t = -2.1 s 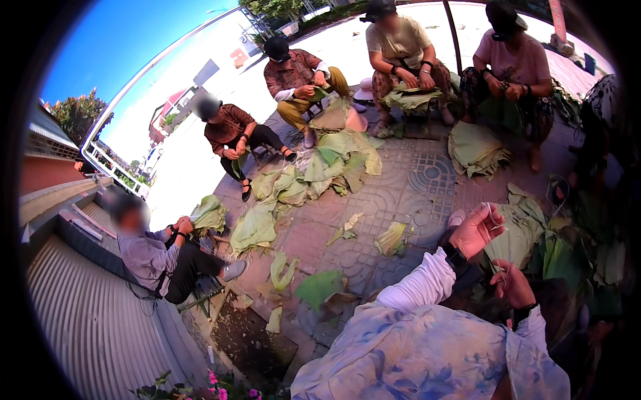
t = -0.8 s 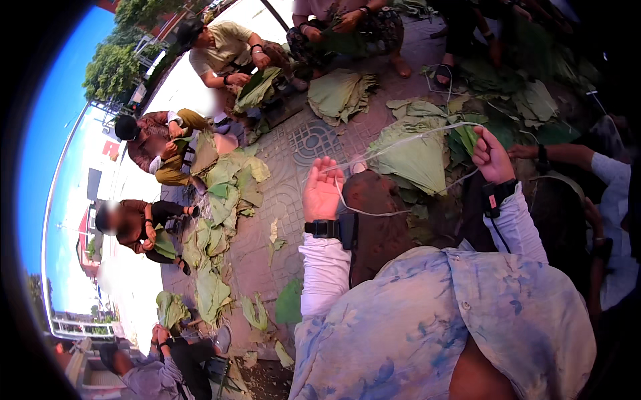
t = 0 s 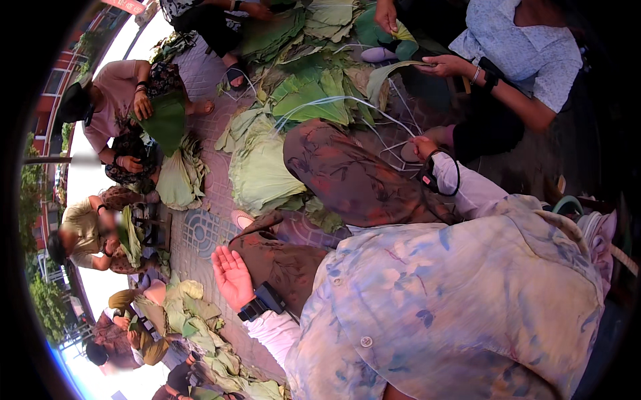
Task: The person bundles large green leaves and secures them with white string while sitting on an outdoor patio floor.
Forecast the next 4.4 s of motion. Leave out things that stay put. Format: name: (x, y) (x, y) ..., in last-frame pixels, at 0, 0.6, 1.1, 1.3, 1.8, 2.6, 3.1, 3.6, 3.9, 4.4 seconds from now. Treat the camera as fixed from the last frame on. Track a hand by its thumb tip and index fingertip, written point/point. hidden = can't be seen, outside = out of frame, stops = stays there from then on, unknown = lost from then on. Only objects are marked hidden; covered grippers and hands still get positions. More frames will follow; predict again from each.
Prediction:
white string: (366, 104) (417, 173) hidden hidden hidden hidden hidden hidden hidden hidden
left hand: (215, 267)/(214, 253) (216, 267)/(215, 254) (222, 255)/(221, 246) (219, 247)/(218, 239) (220, 245)/(219, 230) (226, 236)/(223, 219) (226, 240)/(222, 223) unknown
right hand: (413, 139)/(408, 138) (417, 165)/(417, 162) (400, 141)/(399, 137) (395, 127)/(394, 124) (244, 87)/(242, 91) (256, 153)/(253, 154) (268, 151)/(265, 155) (271, 155)/(272, 155) (270, 159)/(273, 159) (273, 165)/(275, 164)

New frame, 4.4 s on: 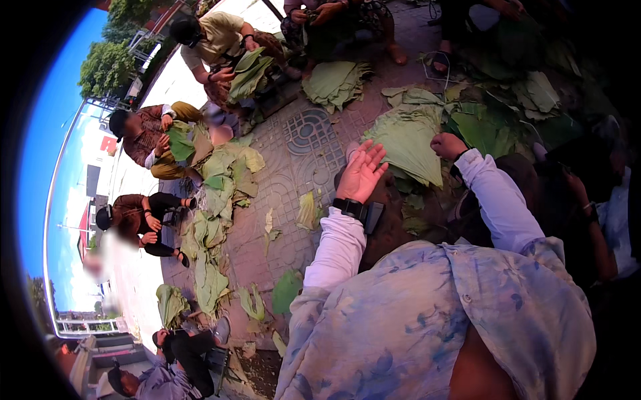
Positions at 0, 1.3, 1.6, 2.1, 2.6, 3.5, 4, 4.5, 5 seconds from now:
folded green lotus leaf: (411, 143) (411, 148) (409, 143) (410, 142) (419, 136) (441, 147) (440, 149) (381, 158) (399, 150)
left hand: (362, 153)/(369, 143) (414, 171)/(420, 170) (410, 174)/(415, 173) (417, 169)/(420, 170) (410, 160)/(413, 161) (406, 160)/(407, 157) (412, 164)/(412, 163) (405, 161)/(407, 157) (409, 157)/(411, 152)
right hand: (434, 147)/(434, 148) (437, 179)/(437, 180) (439, 167)/(439, 165) (448, 155)/(446, 152) (453, 146)/(448, 139) (468, 146)/(464, 143) (457, 149)/(453, 140) (426, 193)/(416, 182) (430, 170)/(422, 174)

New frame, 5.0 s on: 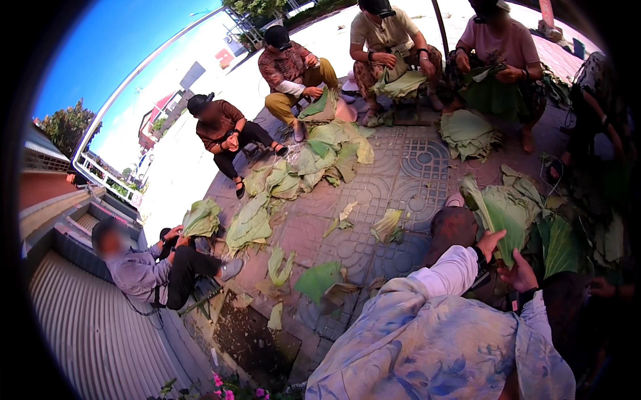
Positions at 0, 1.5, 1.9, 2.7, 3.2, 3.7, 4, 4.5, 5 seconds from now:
folded green lotus leaf: (499, 222) (525, 231) (522, 233) (520, 233) (522, 234) (523, 241) (518, 233) (608, 210) (558, 253)
left hand: (503, 231)/(506, 229) (481, 219)/(484, 216) (474, 220)/(474, 217) (471, 221)/(471, 219) (475, 222)/(474, 222) (472, 226)/(473, 226) (462, 218)/(467, 221) (485, 233)/(487, 236) (481, 242)/(483, 245)
right hand: (515, 251)/(506, 252) (546, 255)/(543, 253) (550, 249)/(550, 249) (552, 248)/(552, 246) (553, 250)/(552, 246) (553, 255)/(551, 252) (551, 248)/(548, 247) (611, 235)/(612, 228) (548, 279)/(551, 276)

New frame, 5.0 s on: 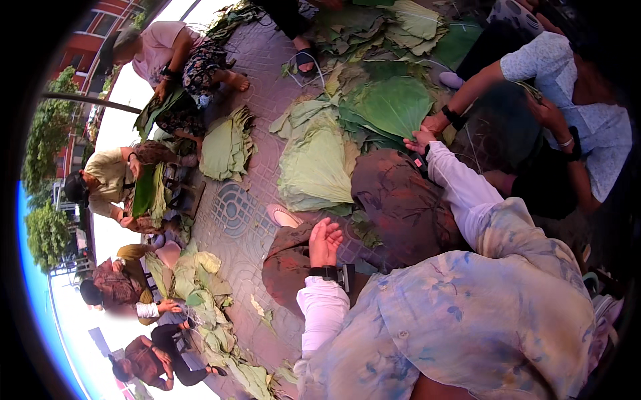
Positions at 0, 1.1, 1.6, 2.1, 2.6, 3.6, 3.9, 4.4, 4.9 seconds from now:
left hand: (322, 224)/(327, 220) (333, 197)/(337, 195) (317, 205)/(321, 200) (316, 194)/(321, 189) (319, 185)/(321, 182) (319, 192)/(322, 190) (323, 197)/(325, 197) (321, 211)/(324, 210) (325, 211)/(329, 210)
right hand: (413, 132)/(413, 125) (434, 61)/(429, 55) (399, 42)/(392, 38) (455, 92)/(447, 90) (403, 73)/(391, 71) (383, 155)/(372, 152) (370, 164)/(360, 163) (362, 156)/(353, 159) (370, 150)/(363, 152)

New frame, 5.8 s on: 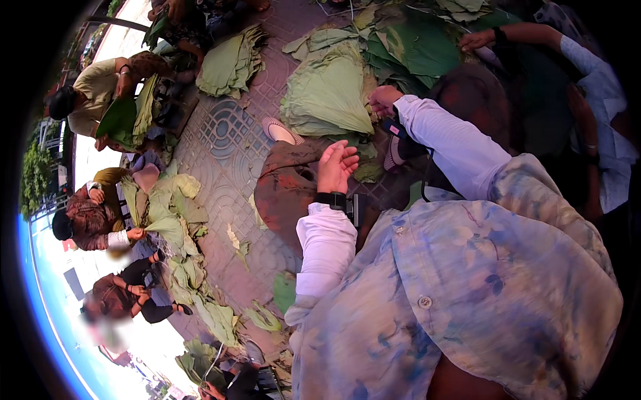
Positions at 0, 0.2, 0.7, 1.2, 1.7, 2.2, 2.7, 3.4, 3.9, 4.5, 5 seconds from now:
green lotus leaf with yellow veins: (329, 95) (329, 95) (326, 94) (325, 91) (337, 103) (322, 136) (327, 132) (337, 138) (290, 154) (297, 182) (306, 186)
left hand: (340, 146)/(345, 143) (339, 146)/(345, 143) (339, 146)/(345, 143) (338, 147)/(343, 145) (326, 143)/(331, 140) (326, 143)/(322, 134) (332, 139)/(329, 129) (307, 137)/(311, 128) (255, 188)/(255, 176) (252, 232)/(251, 229) (283, 258)/(288, 256)
right hand: (369, 100)/(369, 98) (375, 122)/(374, 118) (362, 123)/(367, 124) (364, 103)/(363, 100) (361, 95)/(355, 87) (360, 165)/(353, 159) (354, 153)/(350, 154) (391, 152)/(381, 152) (387, 125)/(377, 123) (383, 126)/(373, 125) (389, 120)/(379, 119)

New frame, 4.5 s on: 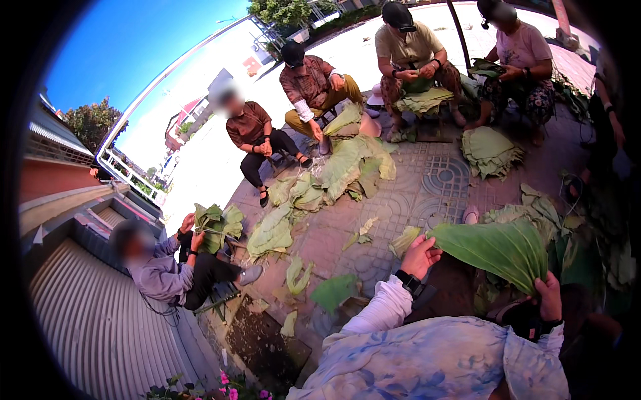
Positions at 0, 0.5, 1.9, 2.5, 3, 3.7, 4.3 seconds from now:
green lotus leaf with yellow veins: (497, 250) (491, 258) (492, 259) (484, 265) (487, 269) (487, 269) (487, 259)
left hand: (432, 239)/(432, 237) (416, 271)/(418, 273) (445, 231)/(444, 228) (425, 225)/(427, 227) (472, 212)/(471, 211) (471, 221)/(468, 219) (457, 205)/(460, 207)
right hand: (539, 278)/(536, 273) (543, 280)/(539, 275) (538, 286)/(534, 282) (530, 293)/(525, 289) (527, 296)/(522, 290) (527, 295)/(523, 290) (533, 292)/(528, 286)

